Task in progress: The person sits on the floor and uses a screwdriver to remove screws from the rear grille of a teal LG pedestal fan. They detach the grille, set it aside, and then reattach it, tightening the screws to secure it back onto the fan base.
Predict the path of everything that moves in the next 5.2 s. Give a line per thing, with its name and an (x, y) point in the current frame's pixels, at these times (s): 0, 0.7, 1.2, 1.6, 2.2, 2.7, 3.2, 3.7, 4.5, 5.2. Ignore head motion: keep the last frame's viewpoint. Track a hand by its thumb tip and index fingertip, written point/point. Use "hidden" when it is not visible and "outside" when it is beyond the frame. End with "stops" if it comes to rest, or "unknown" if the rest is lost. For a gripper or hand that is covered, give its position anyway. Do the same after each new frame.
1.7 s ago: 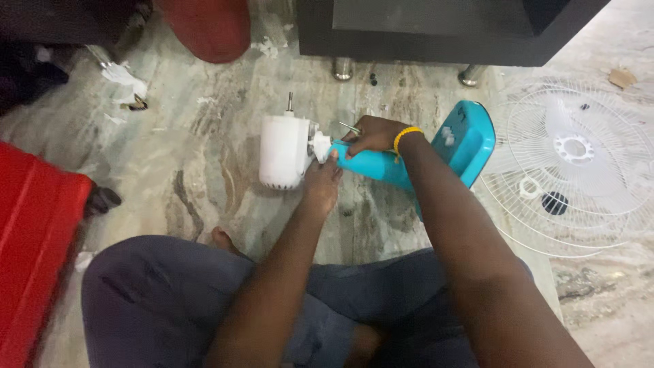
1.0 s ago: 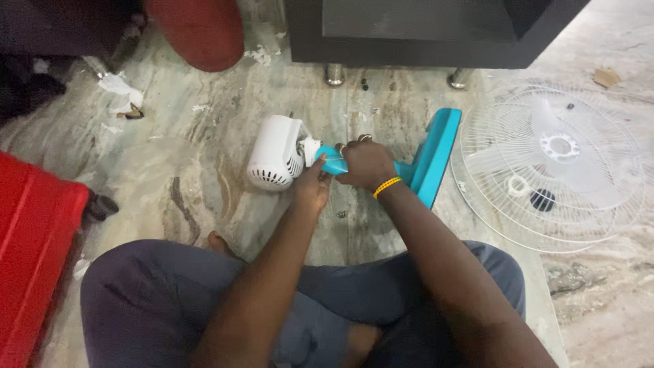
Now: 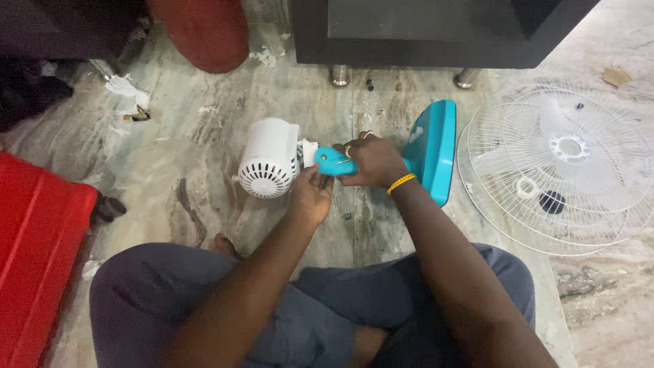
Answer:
green-handled screwdriver: (349, 159) (349, 161) (343, 162) (348, 161) (343, 149) (350, 145) (344, 135) (338, 141) (327, 146) (330, 143)
left hand: (315, 167)/(316, 163) (317, 164)/(317, 160) (308, 155)/(312, 152) (312, 156)/(316, 155) (312, 163)/(316, 162) (311, 161)/(317, 161) (313, 162)/(315, 160) stops
right hand: (344, 181)/(335, 148) (343, 177)/(335, 146) (337, 175)/(327, 142) (343, 180)/(333, 147) (347, 156)/(338, 148) (354, 149)/(344, 130) (341, 143)/(346, 135) (335, 149)/(340, 132) (318, 156)/(318, 132) (327, 147)/(333, 130)

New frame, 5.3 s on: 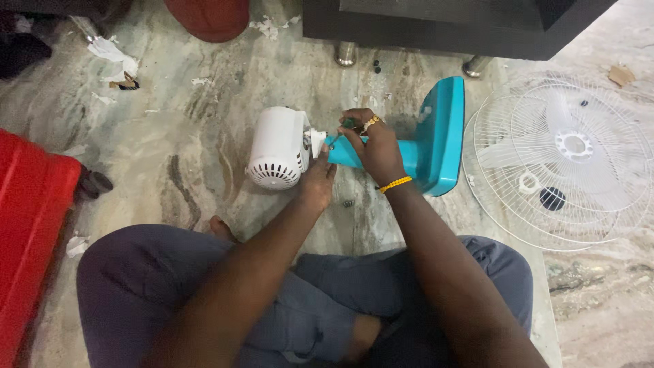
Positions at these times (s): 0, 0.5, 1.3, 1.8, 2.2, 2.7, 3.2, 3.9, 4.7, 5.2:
green-handled screwdriver: (344, 128) (343, 129) (337, 136) (339, 140) (345, 137) stops
right hand: (341, 131)/(347, 114) (338, 132)/(348, 116) (330, 144)/(340, 124) (330, 146)/(332, 132) (339, 145)/(339, 125) (342, 149)/(341, 135) (335, 150)/(337, 131) (344, 137)/(348, 126) (340, 139)/(342, 128) (341, 139)/(343, 125)

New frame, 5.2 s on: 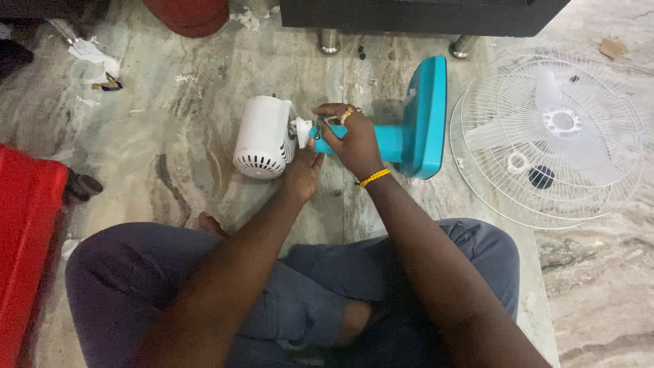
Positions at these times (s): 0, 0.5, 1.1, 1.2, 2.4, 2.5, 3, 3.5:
right hand: (319, 127)/(319, 112) (323, 125)/(316, 111) (316, 125)/(315, 110) (319, 127)/(319, 108) (317, 125)/(314, 112) (326, 123)/(320, 106) (323, 134)/(328, 116) (321, 137)/(323, 131)

